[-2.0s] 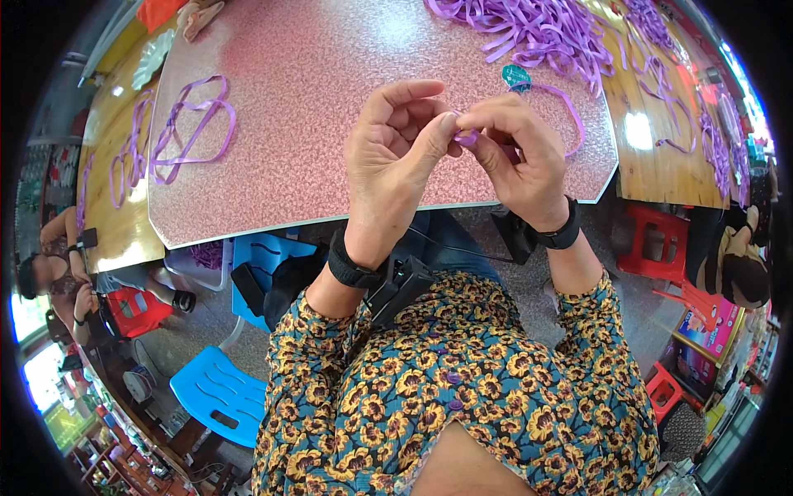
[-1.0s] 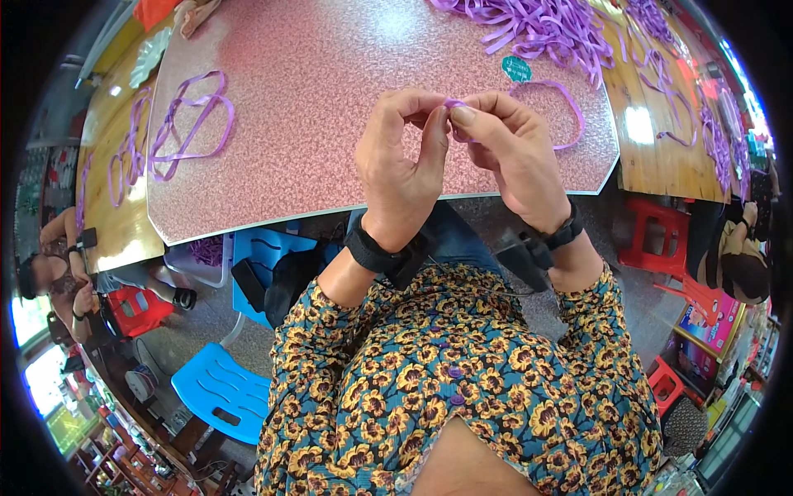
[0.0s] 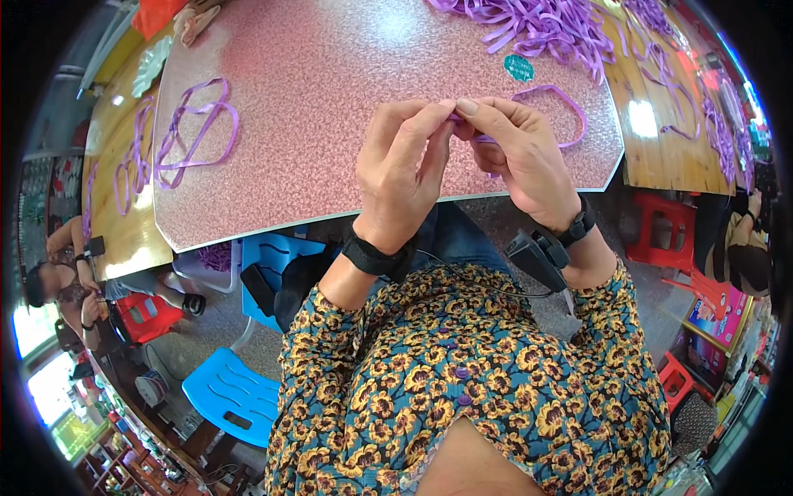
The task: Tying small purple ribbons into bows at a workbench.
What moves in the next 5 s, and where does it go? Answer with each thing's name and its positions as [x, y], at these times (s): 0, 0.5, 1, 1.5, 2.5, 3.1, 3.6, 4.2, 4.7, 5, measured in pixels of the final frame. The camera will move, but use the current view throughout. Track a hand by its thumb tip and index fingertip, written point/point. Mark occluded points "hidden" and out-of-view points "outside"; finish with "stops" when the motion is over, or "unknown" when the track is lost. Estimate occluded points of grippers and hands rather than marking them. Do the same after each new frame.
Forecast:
purple satin ribbon: [575, 108] [572, 106] [566, 101] [562, 98] [556, 97] stops
left hand: [442, 125]/[444, 111] [435, 121]/[425, 111] [434, 131]/[434, 112] [436, 134]/[437, 115] [444, 133]/[443, 124] [449, 137]/[448, 125] [456, 142]/[453, 132] stops
right hand: [472, 103]/[458, 119] [461, 128]/[457, 110] [467, 131]/[466, 121] [465, 130]/[455, 124] [466, 139]/[461, 129] [469, 134]/[468, 126] [481, 137]/[476, 129] stops

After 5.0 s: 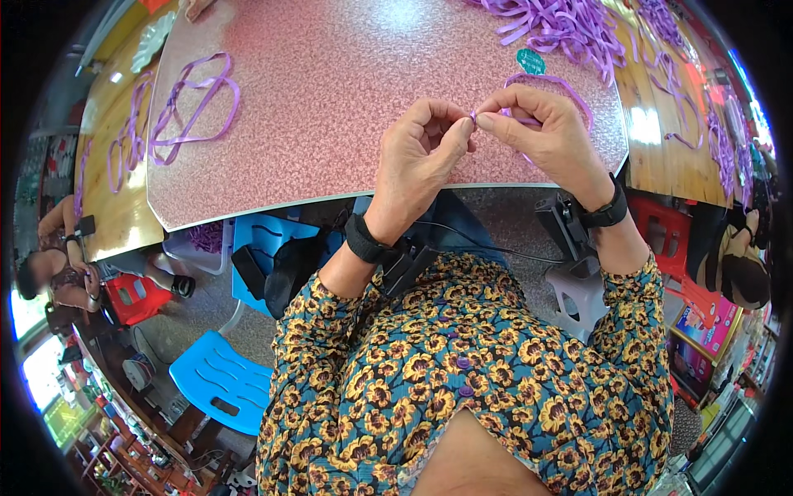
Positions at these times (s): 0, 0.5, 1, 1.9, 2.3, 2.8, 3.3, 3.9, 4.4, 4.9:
left hand: [469, 123]/[465, 118] [470, 123]/[464, 119] [470, 124]/[461, 118] [465, 121]/[457, 119] [465, 121]/[461, 119] [465, 126]/[458, 119] [464, 131]/[456, 126] [451, 123]/[451, 116] [456, 159]/[443, 160] [419, 198]/[406, 205]
right hand: [487, 122]/[485, 118] [486, 123]/[483, 118] [488, 122]/[483, 115] [485, 121]/[480, 110] [486, 119]/[479, 115] [488, 113]/[481, 110] [486, 124]/[482, 123] [488, 122]/[484, 125] [481, 146]/[480, 151] [465, 184]/[465, 184]

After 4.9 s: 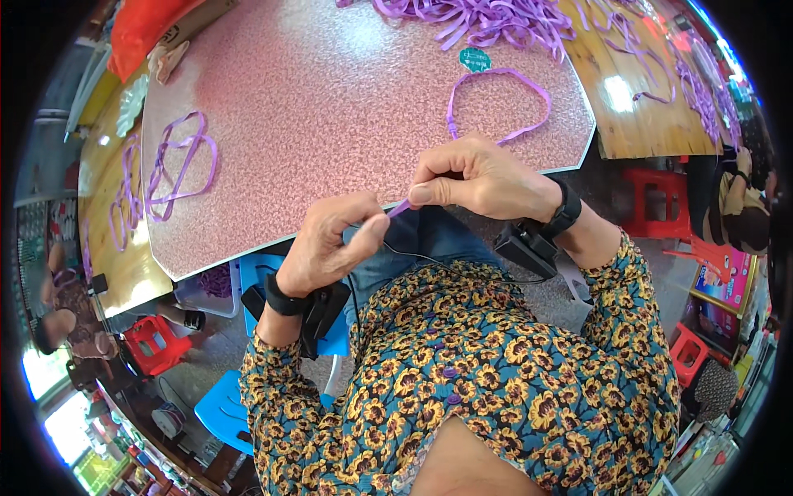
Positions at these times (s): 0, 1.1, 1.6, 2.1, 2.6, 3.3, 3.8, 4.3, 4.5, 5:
purple satin ribbon: [511, 72] [434, 123] [412, 149] [375, 117] [381, 117] [362, 128] [319, 145] [375, 102] [373, 93] [411, 170]
left hand: [382, 222]/[373, 230] [424, 177]/[431, 139] [314, 185]/[312, 178] [181, 205]/[181, 204] [398, 213]/[416, 180] [499, 138]/[524, 147] [438, 126]/[477, 132] [203, 158]/[219, 138] [193, 157]/[208, 136] [250, 125]/[262, 105]
right hand: [421, 201]/[423, 200] [442, 165]/[433, 167] [511, 128]/[511, 133] [585, 95]/[583, 101] [576, 121]/[572, 130] [536, 162]/[535, 131] [527, 184]/[528, 165] [704, 151]/[695, 138] [693, 132]/[686, 124] [650, 98]/[639, 80]

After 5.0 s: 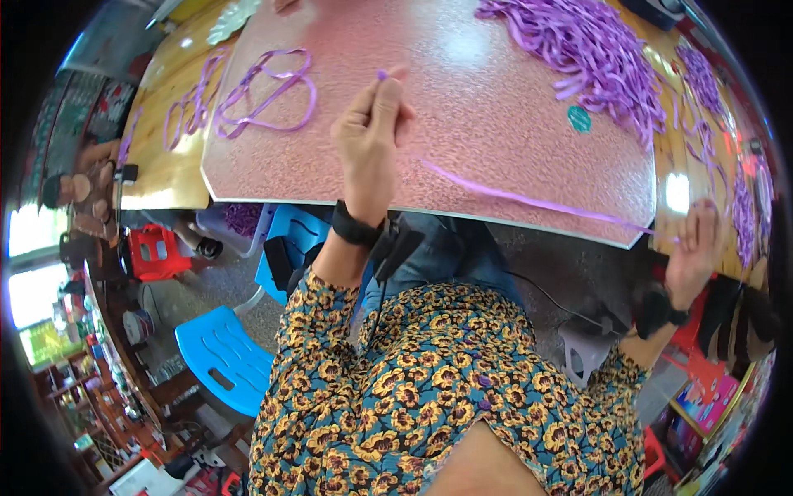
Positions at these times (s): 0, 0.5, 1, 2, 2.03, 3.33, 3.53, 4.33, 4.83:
purple satin ribbon: [508, 196] [563, 207] [567, 207] [569, 202] [570, 202] [578, 208] [577, 208] [583, 203] [573, 214]
left hand: [387, 88]/[401, 76] [545, 194]/[554, 183] [551, 200]/[555, 191] [557, 213]/[564, 197] [557, 212]/[563, 197] [569, 221]/[575, 210] [567, 216]/[578, 209] [566, 223]/[575, 217] [564, 231]/[573, 221]
right hand: [707, 214]/[703, 196] [575, 191]/[568, 169] [579, 199]/[572, 177] [582, 212]/[581, 192] [582, 211]/[581, 191] [592, 206]/[580, 192] [594, 210]/[581, 198] [598, 205]/[583, 195] [594, 220]/[582, 205]

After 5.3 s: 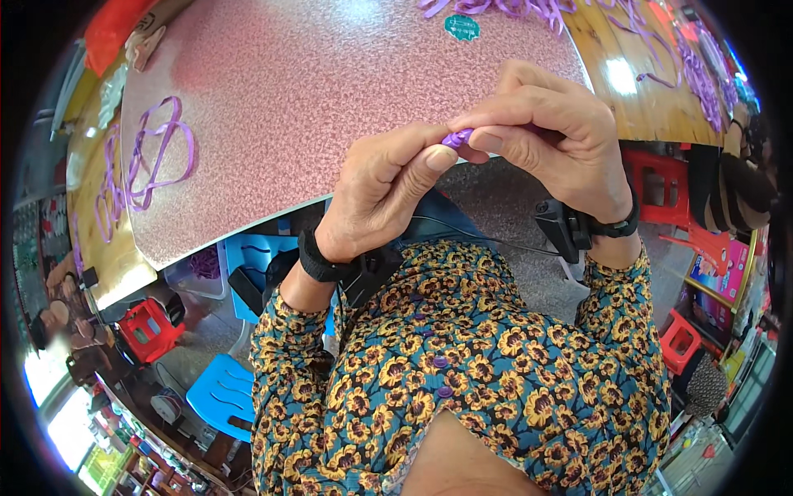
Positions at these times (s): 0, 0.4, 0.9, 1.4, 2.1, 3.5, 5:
purple satin ribbon: [457, 139] [463, 141] [459, 137] [470, 144] [473, 158] [482, 166] [471, 138]
left hand: [454, 156]/[473, 136] [456, 158]/[477, 135] [451, 154]/[473, 130] [465, 164]/[467, 139] [466, 180]/[468, 175] [475, 187]/[484, 178] [475, 156]/[468, 131]
right hand: [481, 142]/[465, 122] [482, 145]/[465, 121] [480, 139]/[467, 113] [480, 147]/[470, 119] [487, 161]/[473, 133] [497, 169]/[487, 149] [481, 144]/[483, 114]

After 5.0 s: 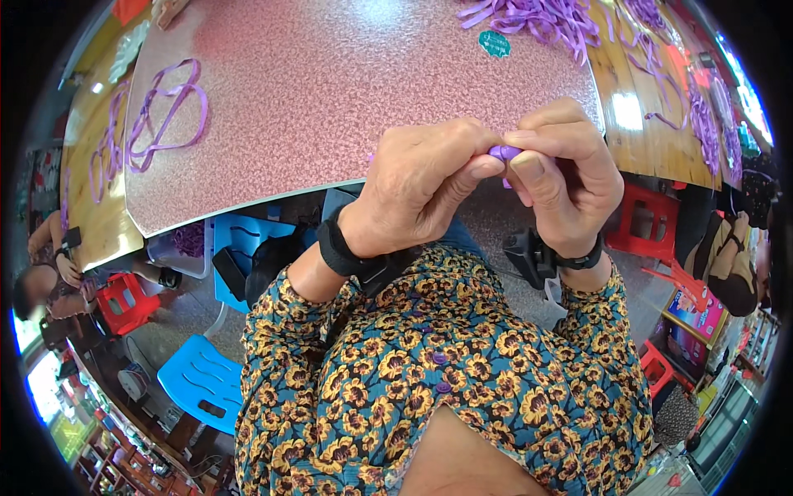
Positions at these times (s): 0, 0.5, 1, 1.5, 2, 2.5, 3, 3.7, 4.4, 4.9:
purple satin ribbon: [504, 153] [500, 163] [501, 164] [488, 162] [477, 138] [483, 137] [487, 146] [482, 151] [478, 150] [419, 90]
left hand: [505, 168]/[502, 146] [499, 183]/[487, 189] [499, 170]/[487, 184] [479, 167]/[468, 192] [455, 112]/[488, 144] [475, 151]/[471, 129] [470, 159]/[470, 133] [468, 163]/[472, 139] [472, 165]/[471, 151] [330, 80]/[329, 67]
right hand: [513, 159]/[520, 134] [507, 171]/[506, 152] [505, 168]/[507, 144] [494, 169]/[494, 147] [493, 145]/[486, 125] [491, 148]/[493, 122] [490, 159]/[504, 141] [490, 160]/[500, 148] [486, 148]/[484, 156] [489, 121]/[468, 113]

